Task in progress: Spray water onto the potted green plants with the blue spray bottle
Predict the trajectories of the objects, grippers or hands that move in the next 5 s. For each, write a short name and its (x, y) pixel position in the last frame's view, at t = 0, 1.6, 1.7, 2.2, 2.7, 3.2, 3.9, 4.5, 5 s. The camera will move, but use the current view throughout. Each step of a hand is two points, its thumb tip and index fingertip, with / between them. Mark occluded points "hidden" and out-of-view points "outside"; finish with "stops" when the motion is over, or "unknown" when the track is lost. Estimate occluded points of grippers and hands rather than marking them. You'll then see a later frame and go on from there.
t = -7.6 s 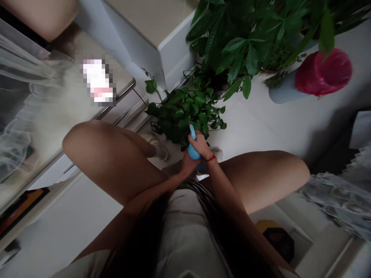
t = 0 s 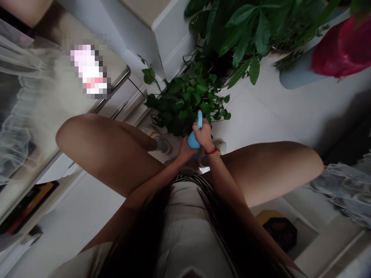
left hand: (202, 149)/(192, 137) (200, 146)/(193, 128) (200, 146)/(193, 128) (201, 146)/(191, 132) (202, 147)/(191, 135) (202, 150)/(191, 140) (203, 151)/(195, 140) (206, 152)/(198, 137) (207, 152)/(197, 137)

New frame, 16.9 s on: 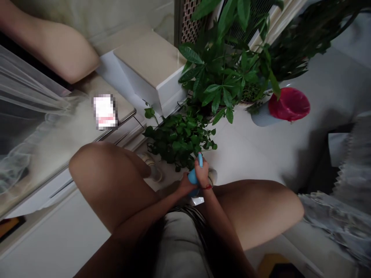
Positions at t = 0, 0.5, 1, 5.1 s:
blue spray bottle: (194, 175) (197, 173) (198, 172) (202, 168)
left hand: (200, 188)/(191, 176) (202, 185)/(195, 172) (201, 185)/(195, 171) (207, 182)/(198, 166)

